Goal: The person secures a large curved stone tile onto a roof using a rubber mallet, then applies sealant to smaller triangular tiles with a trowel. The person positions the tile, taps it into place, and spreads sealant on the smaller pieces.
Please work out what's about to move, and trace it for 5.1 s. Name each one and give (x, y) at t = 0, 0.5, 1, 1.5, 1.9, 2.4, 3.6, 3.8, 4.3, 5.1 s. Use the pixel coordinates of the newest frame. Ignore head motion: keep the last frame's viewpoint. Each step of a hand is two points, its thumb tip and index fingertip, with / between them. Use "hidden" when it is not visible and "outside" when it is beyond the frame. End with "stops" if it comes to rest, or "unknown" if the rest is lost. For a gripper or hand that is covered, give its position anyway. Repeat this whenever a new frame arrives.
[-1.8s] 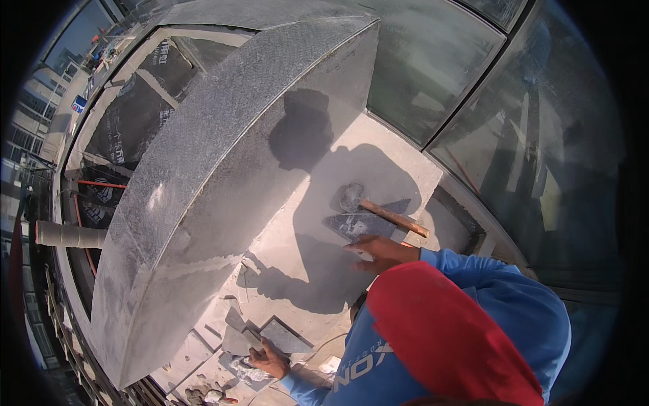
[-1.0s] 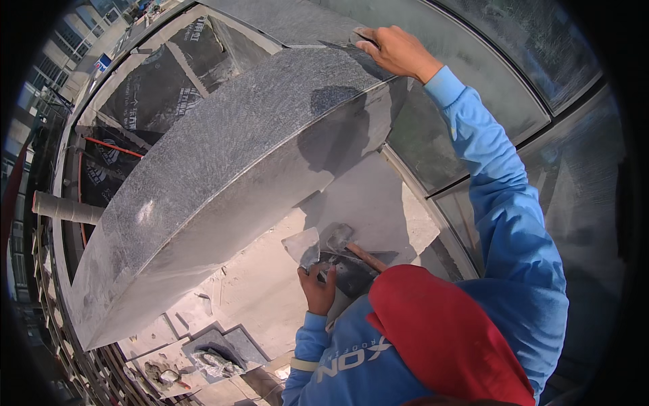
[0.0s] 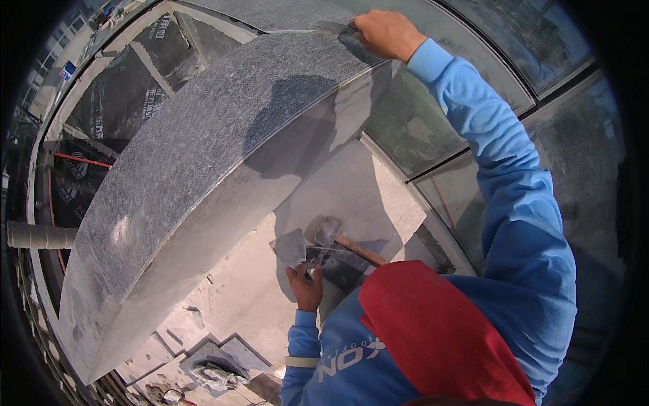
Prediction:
narrow putty knife: (343, 27) (376, 30) (450, 138) (394, 203) (432, 134) (392, 98) (317, 182) (404, 152) (378, 211) (398, 84)
wide putty knife: (294, 252) (294, 250) (298, 249) (306, 246) (322, 241) (313, 254) (296, 263) (289, 270) (298, 269) (299, 263)
left hand: (319, 267)/(313, 267) (319, 266)/(312, 265) (319, 266)/(315, 262) (315, 269)/(314, 258) (327, 268)/(308, 245) (319, 276)/(299, 255) (303, 284)/(284, 265) (301, 289)/(279, 272) (307, 291)/(288, 274) (307, 287)/(289, 270)
right hand: (356, 35)/(357, 29) (391, 40)/(387, 30) (447, 141)/(450, 137) (393, 202)/(392, 214) (434, 148)/(432, 154) (408, 111)/(395, 103) (353, 214)/(332, 174) (412, 175)/(410, 154) (382, 223)/(382, 208) (390, 92)/(399, 77)

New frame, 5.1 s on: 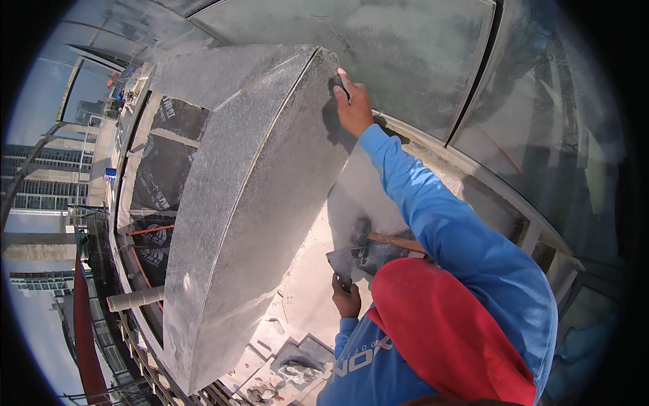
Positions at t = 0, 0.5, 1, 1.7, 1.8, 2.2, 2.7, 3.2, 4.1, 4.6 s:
narrow putty knife: (340, 81) (372, 69) (251, 61) (268, 72) (276, 65) (294, 42) (354, 212) (353, 269) (306, 387) outside
wide putty knife: (342, 266) (342, 269) (342, 267) (334, 260) (333, 261) (331, 263) (347, 240) (342, 271) (328, 400) outside
left hand: (353, 286)/(335, 274) (355, 286)/(338, 278) (355, 283)/(336, 275) (347, 277)/(328, 267) (346, 278)/(327, 269) (345, 277)/(329, 270) (357, 256)/(347, 241) (358, 289)/(349, 276) (331, 404)/(321, 397) outside
right hand: (335, 95)/(337, 73) (360, 81)/(363, 65) (251, 61)/(247, 53) (277, 71)/(269, 63) (289, 64)/(278, 55) (310, 40)/(302, 30) (356, 198)/(355, 212) (355, 263)/(359, 276) (331, 393)/(315, 390) outside

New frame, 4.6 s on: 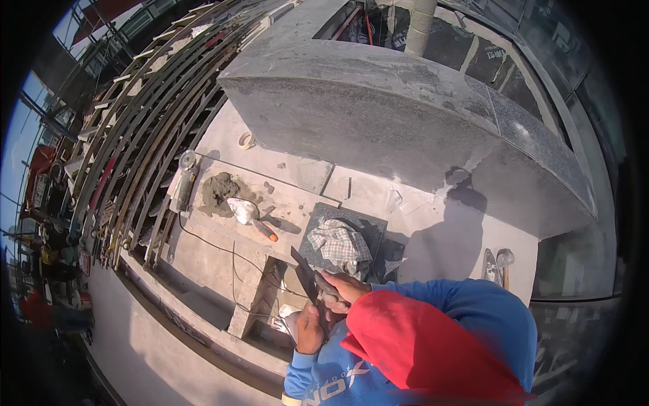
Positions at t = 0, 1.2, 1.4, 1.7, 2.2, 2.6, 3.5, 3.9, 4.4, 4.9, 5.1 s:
narrow putty knife: (316, 276) (130, 283) (125, 216) (114, 196) (133, 152) (168, 117) (242, 31) (263, 16) outside outside outside
wide putty knife: (307, 285) (133, 279) (124, 245) (117, 204) (132, 154) (158, 118) (230, 32) (255, 4) (257, 17) outside outside
left hand: (302, 305)/(314, 295) (142, 284)/(139, 282) (127, 251)/(125, 250) (118, 213)/(118, 208) (128, 165)/(132, 163) (150, 128)/(154, 124) (227, 35)/(228, 38) (252, 7)/(253, 8) (261, 18)/(259, 19) (286, 6)/(284, 7) outside
right hand: (323, 272)/(324, 298) (138, 277)/(131, 275) (127, 224)/(128, 220) (117, 198)/(119, 194) (130, 160)/(134, 153) (163, 124)/(171, 121) (237, 34)/(238, 36) (264, 14)/(267, 17) outside outside outside

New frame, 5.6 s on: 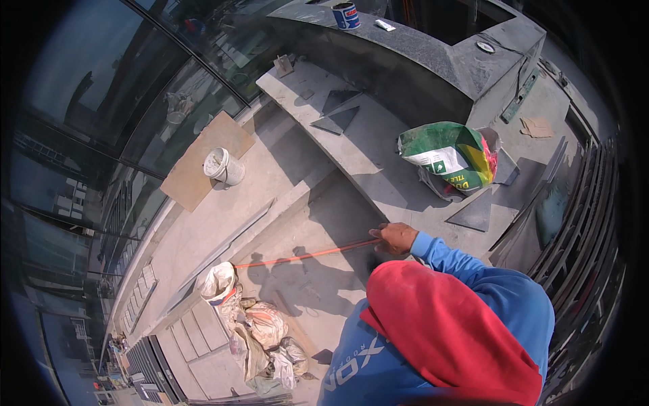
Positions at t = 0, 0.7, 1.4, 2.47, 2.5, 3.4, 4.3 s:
narrow putty knife: (377, 235) (275, 133) (265, 170) (319, 127) (319, 126) hidden hidden
wide putty knife: (329, 313) (277, 139) (268, 175) (324, 134) (323, 133) hidden hidden
blue can of dark sealant: (346, 16) (346, 16) (347, 16) (370, 83) (374, 93) (383, 361) (569, 322)
small white tube: (384, 25) (384, 25) (361, 4) (369, 67) (372, 76) (377, 385) (580, 333)
left hand: (338, 346)/(335, 349) (287, 147)/(287, 151) (276, 177)/(272, 184) (317, 140)/(320, 129) (317, 139)/(319, 129) unknown
right hand: (378, 250)/(373, 232) (377, 37)/(388, 29) (343, 12)/outside (353, 80)/(393, 58) (355, 90)/(396, 67) (371, 356)/(399, 393) (569, 324)/(589, 325)

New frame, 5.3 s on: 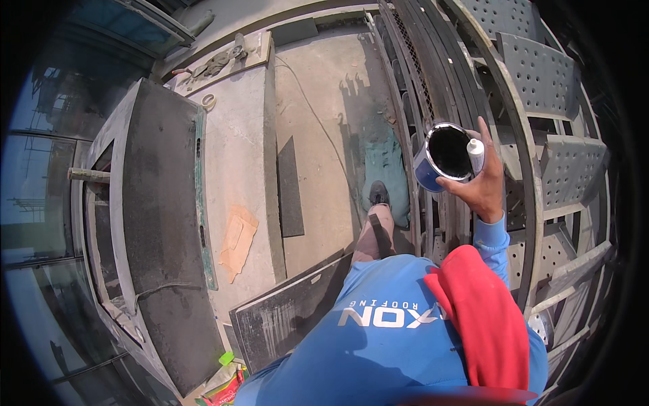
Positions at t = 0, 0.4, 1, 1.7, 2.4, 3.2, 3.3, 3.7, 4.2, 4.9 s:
narrow putty knife: hidden hidden hidden hidden hidden hidden hidden (149, 65) (141, 114) (145, 120)
blue can of dark sealant: (444, 158) outside outside outside (164, 31) (123, 86) (120, 93) (116, 109) (123, 127) (126, 131)
small white tube: (476, 154) outside outside outside (163, 27) (120, 85) (118, 91) (113, 108) (119, 126) (130, 128)
triangular dark stone tile: hidden hidden hidden hidden hidden hidden hidden (151, 69) (134, 119) (141, 116)
right hand: (442, 176)/(481, 113) outside outside outside (168, 29)/(159, 32) (127, 82)/(118, 91) (124, 88)/(115, 98) (120, 104)/(111, 115) (127, 120)/(119, 133) (133, 126)/(130, 132)

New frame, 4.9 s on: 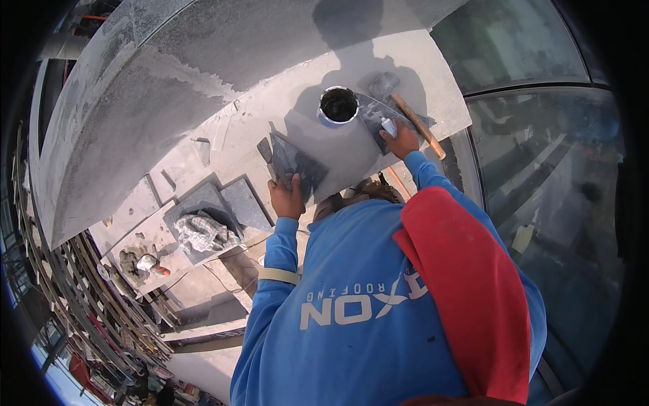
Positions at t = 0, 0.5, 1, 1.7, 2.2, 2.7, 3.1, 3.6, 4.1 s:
narrow putty knife: (269, 159) (294, 146) (227, 185) (218, 266) (222, 235) (282, 210) (303, 180) (392, 135) (409, 107)
wide putty knife: (286, 164) (313, 141) (338, 172) (278, 119) (321, 184) (316, 156) (289, 187) (318, 171) (327, 169)
blue can of dark sealant: (338, 107) (338, 107) (338, 107) (338, 107) (338, 107) (338, 107) (338, 107) (338, 107) (353, 103)
left hand: (297, 176)/(288, 177) (334, 149)/(332, 142) (245, 196)/(222, 190) (236, 269)/(223, 273) (245, 245)/(229, 245) (296, 226)/(290, 222) (291, 200)/(304, 191) (329, 158)/(309, 138) (354, 121)/(334, 78)
right hand: (382, 134)/(397, 116) (341, 179)/(338, 153) (365, 182)/(367, 169) (322, 155)/(320, 138) (339, 191)/(341, 177) (331, 174)/(333, 162) (310, 189)/(308, 171) (391, 152)/(393, 144) (430, 125)/(428, 107)

